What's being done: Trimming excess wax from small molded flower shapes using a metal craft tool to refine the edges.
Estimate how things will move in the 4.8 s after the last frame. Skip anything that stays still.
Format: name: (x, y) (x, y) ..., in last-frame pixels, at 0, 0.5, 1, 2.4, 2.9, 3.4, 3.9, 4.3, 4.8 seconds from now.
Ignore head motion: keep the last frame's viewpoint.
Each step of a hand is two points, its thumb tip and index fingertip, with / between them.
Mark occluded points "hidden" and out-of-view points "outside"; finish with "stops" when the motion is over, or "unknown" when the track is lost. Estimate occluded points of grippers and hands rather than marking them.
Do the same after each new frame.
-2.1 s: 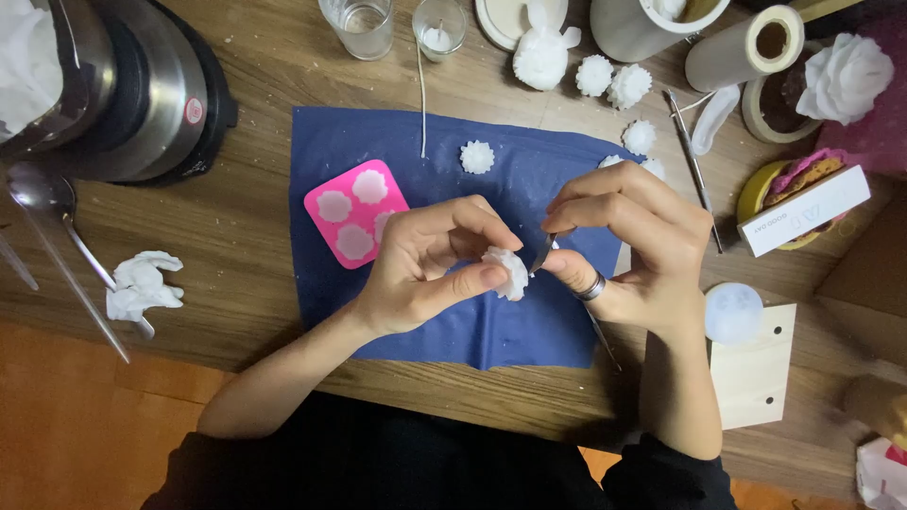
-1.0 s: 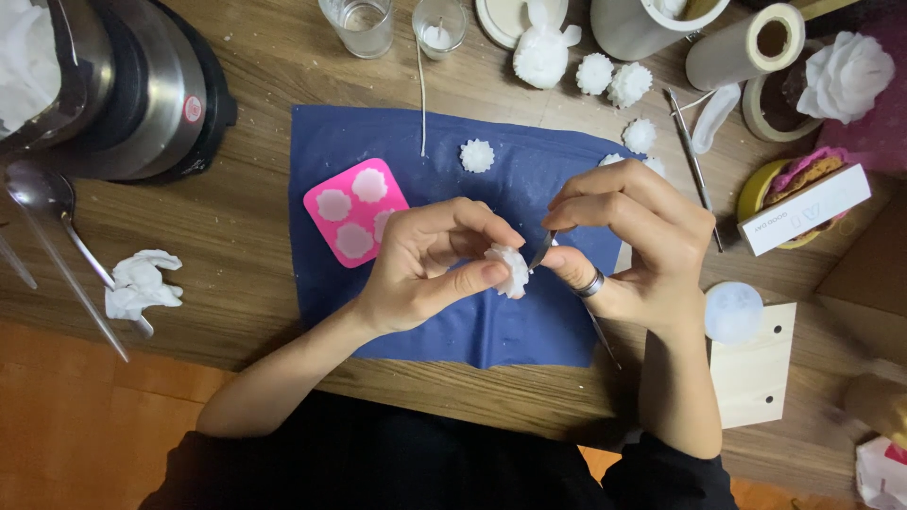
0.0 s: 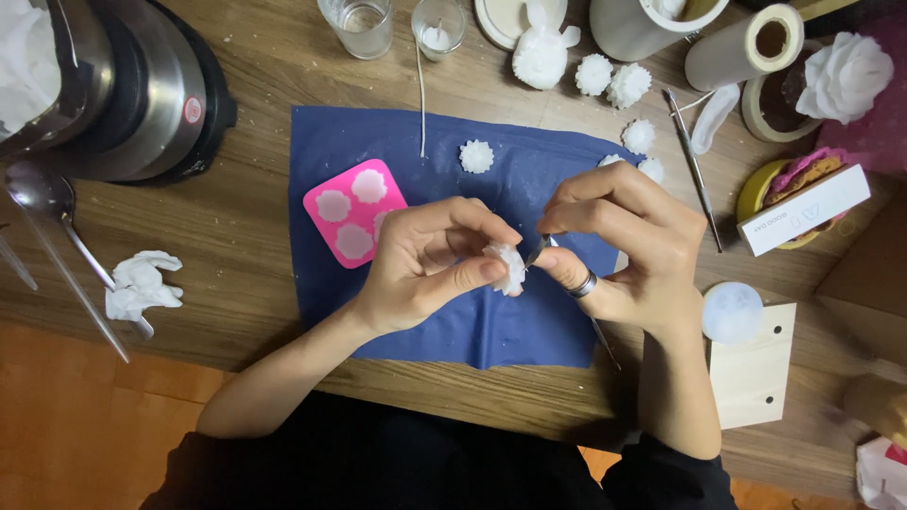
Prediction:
flat metal craft blade: (539, 248) (538, 252) (538, 257) (561, 262) (548, 274) (570, 256) (561, 255) stops
left hand: (504, 267)/(512, 243) (507, 273)/(514, 249) (506, 273)/(512, 250) (502, 273)/(504, 253) (496, 271)/(504, 257) (486, 270)/(496, 253) (486, 268)/(496, 251) (487, 269)/(492, 251) (497, 272)/(500, 264)
right hand: (539, 253)/(544, 232) (539, 264)/(537, 237) (535, 269)/(539, 250) (558, 263)/(573, 245) (553, 273)/(557, 252) (575, 255)/(563, 267) (563, 256)/(558, 266) (558, 255)/(554, 266) (556, 258)/(550, 268)

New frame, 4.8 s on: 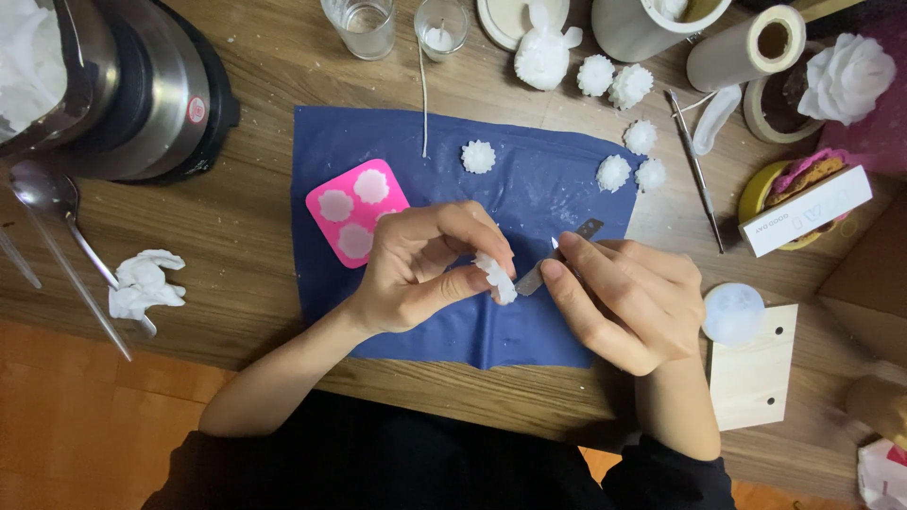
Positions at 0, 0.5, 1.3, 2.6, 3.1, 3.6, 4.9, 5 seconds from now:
flat metal craft blade: (557, 258) (549, 254) (557, 258) (537, 273) (541, 257) (554, 258) (535, 277) (534, 277)
left hand: (498, 272)/(502, 263) (498, 281)/(516, 263) (501, 285)/(510, 259) (498, 270)/(499, 248) (497, 268)/(497, 246) (493, 266)/(509, 243) stops
right hand: (557, 258)/(551, 268) (550, 254)/(546, 264) (566, 258)/(544, 262) (556, 268)/(551, 257) (567, 249)/(557, 245) (599, 246)/(550, 258) (591, 244)/(544, 265) (589, 246)/(543, 266)

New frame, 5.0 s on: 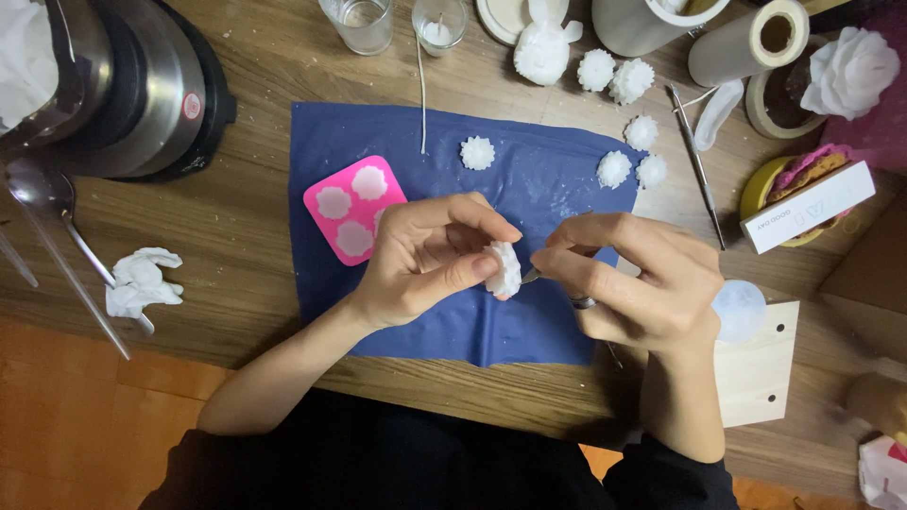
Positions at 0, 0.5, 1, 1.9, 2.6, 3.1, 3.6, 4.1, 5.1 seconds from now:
small white wax flower: (503, 269) (504, 271) (503, 270) (506, 276) (496, 251) (492, 259) stops
flat metal craft blade: (534, 273) (530, 277) (527, 277) hidden (533, 276) (532, 277) (565, 265) stops
right hand: (590, 242)/(544, 262) (581, 250)/(537, 267) (569, 252)/(532, 270) (534, 294)/(521, 293) (546, 272)/(550, 268) (567, 260)/(543, 269) (573, 255)/(552, 264) (575, 262)/(550, 266) (564, 265)/(543, 269)

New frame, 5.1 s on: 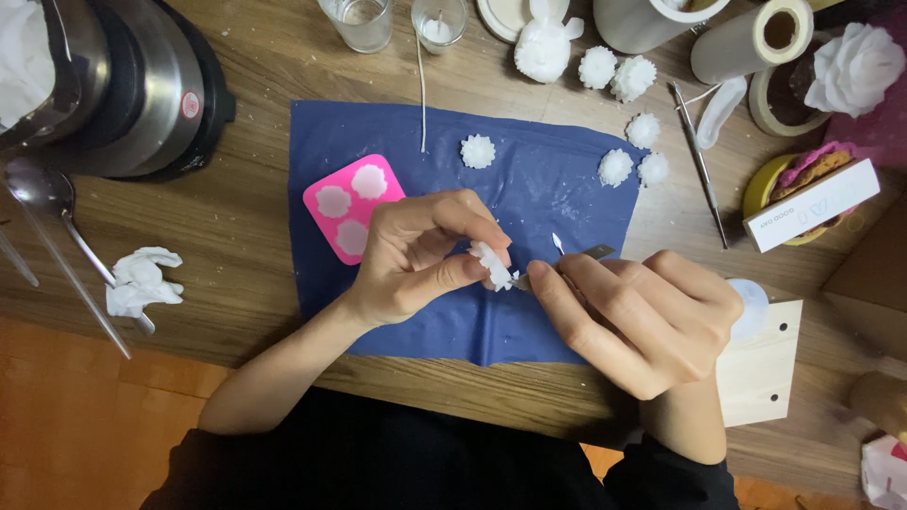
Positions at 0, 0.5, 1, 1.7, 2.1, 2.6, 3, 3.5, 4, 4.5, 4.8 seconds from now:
small white wax flower: (492, 265) (496, 267) (493, 263) (493, 267) (492, 251) (474, 239) (476, 247) (479, 261) (481, 277) (479, 273) (478, 264)
flat metal craft blade: (560, 268) (542, 249) (563, 235) (526, 282) (549, 280) (537, 252) (524, 253) (513, 271) (512, 290) (511, 276) hidden
left hand: (490, 265)/(500, 249) (493, 269)/(506, 250) (489, 264)/(505, 244) (489, 254)/(512, 244) (490, 257)/(508, 227) (488, 249)/(480, 237) (493, 254)/(484, 237) (489, 264)/(481, 252) (484, 274)/(487, 265) (486, 278)/(486, 258) (489, 274)/(489, 254)
right hand: (564, 265)/(543, 269) (555, 265)/(538, 255) (574, 302)/(550, 257) (522, 300)/(567, 266) (559, 273)/(609, 242) (549, 258)/(542, 254) (564, 237)/(537, 248) (547, 277)/(530, 263) (569, 270)/(520, 280) (551, 308)/(521, 272) (579, 289)/(548, 265)

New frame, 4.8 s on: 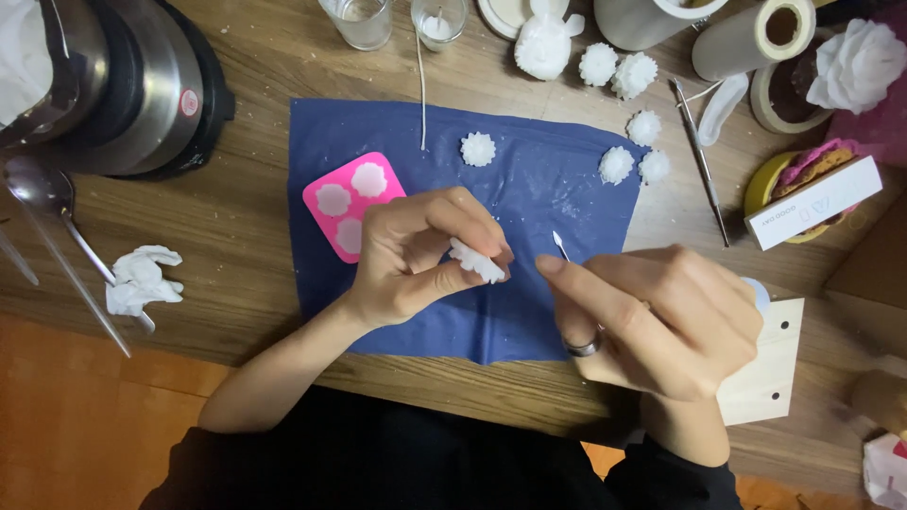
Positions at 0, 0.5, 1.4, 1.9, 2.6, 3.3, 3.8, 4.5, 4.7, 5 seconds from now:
small white wax flower: (478, 262) (480, 244) (498, 264) (493, 262) (496, 265) (497, 275) stops
flat metal craft blade: hidden hidden (576, 236) (564, 259) (557, 262) (558, 263) (557, 263) (551, 261) stops
left hand: (488, 271)/(489, 252) (497, 248)/(488, 239) (506, 271)/(495, 233) (490, 260)/(500, 236) (491, 261)/(503, 243) (495, 263)/(509, 251) (493, 268)/(488, 240) (494, 271)/(486, 254) stops
right hand: (579, 287)/(547, 263) (552, 238)/(553, 241) (588, 276)/(559, 250) (558, 272)/(547, 274) (553, 272)/(541, 278) (562, 275)/(549, 276) (564, 280)/(546, 280) (560, 279)/(536, 276) (558, 282)/(536, 278) (553, 279)/(531, 279)

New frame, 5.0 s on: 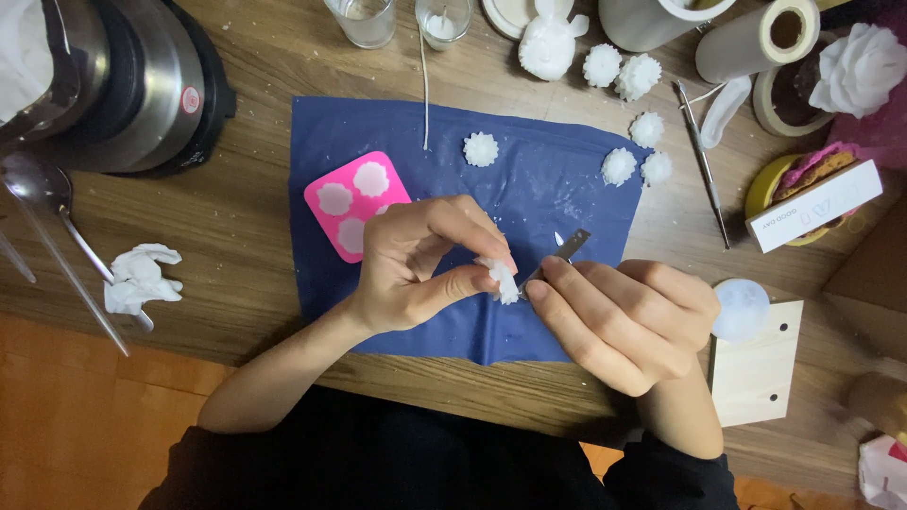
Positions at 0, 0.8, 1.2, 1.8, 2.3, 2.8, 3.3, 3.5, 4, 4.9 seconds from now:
small white wax flower: (500, 279) (500, 267) (501, 268) (501, 269) (502, 274) (496, 265) (508, 266) (513, 266) (524, 266) (505, 255)
flat metal craft blade: (556, 262) (532, 277) (529, 278) (524, 278) (536, 275) (548, 271) (550, 251) (560, 253) (554, 257) (543, 263)
left hand: (500, 277)/(495, 259) (496, 264)/(499, 240) (499, 264)/(501, 239) (497, 266)/(503, 240) (500, 270)/(505, 245) (500, 267)/(494, 241) (522, 258)/(552, 261) (528, 264)/(540, 260) (528, 260)/(534, 248) (503, 254)/(509, 228)
right hand: (559, 282)/(537, 282) (558, 267)/(541, 265) (563, 271)/(535, 265) (563, 267)/(529, 266) (541, 278)/(525, 279) (556, 263)/(562, 268) (560, 240)/(566, 255) (570, 245)/(579, 259) (596, 233)/(598, 247) (571, 242)/(554, 256)

